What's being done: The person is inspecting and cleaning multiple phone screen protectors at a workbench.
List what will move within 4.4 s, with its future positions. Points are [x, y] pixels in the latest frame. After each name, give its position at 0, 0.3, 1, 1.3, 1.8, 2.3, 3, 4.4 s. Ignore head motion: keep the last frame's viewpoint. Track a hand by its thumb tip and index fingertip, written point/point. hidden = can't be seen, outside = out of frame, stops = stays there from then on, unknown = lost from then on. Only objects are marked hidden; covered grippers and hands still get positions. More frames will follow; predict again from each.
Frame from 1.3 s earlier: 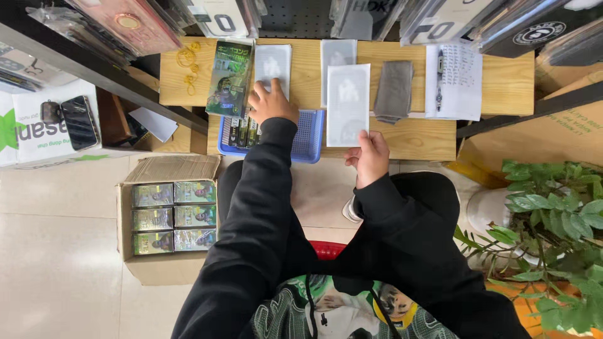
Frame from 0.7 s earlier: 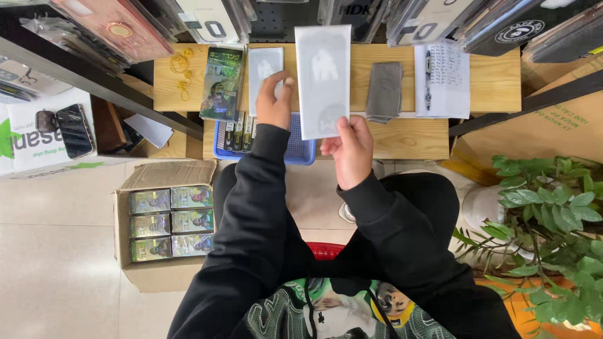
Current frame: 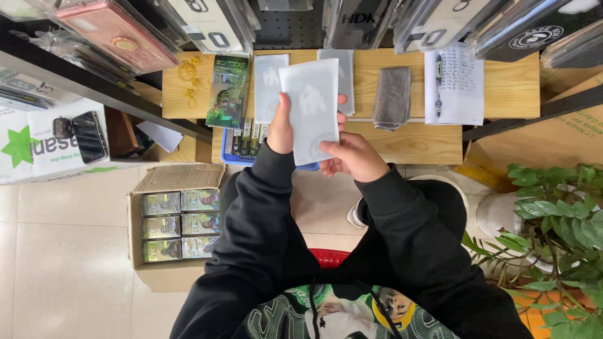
white translucent sleeve: [312, 111] [315, 115] [336, 147] [350, 158] [358, 169] [355, 167] [363, 189] [357, 149]
black screen protector with gorilla print: hidden hidden [344, 93] [362, 105] [374, 113] [367, 112] [424, 103] [332, 146]
left hand: [283, 90]/[337, 93] [285, 98]/[346, 103] [309, 117]/[365, 134] [323, 122]/[381, 149] [330, 132]/[387, 159] [329, 129]/[384, 155] [359, 168]/[396, 179] [308, 117]/[346, 114]
right hand: [320, 144]/[321, 150] [321, 149]/[321, 151] [379, 123]/[358, 103] [396, 106]/[360, 79] [406, 116]/[370, 82] [398, 111]/[367, 88] [481, 74]/[460, 43] [348, 147]/[338, 96]

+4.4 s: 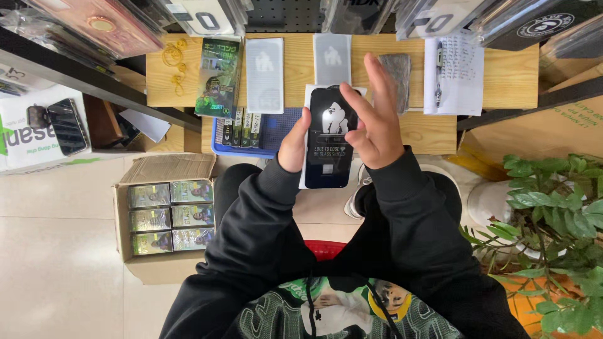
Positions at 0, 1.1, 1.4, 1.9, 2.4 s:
white translucent sleeve: [356, 141] [282, 126] [306, 100] [312, 61] [312, 91]
black screen protector with gorilla print: [331, 137] [308, 126] [324, 141] [295, 109] [321, 140]
left hand: [305, 107]/[345, 104] [275, 95]/[327, 96] [304, 112]/[346, 124] [261, 86]/[312, 81] [305, 103]/[342, 104]
right hand: [350, 140]/[339, 85] [313, 181]/[294, 143] [350, 143]/[339, 93] [293, 201]/[273, 165] [323, 156]/[308, 115]

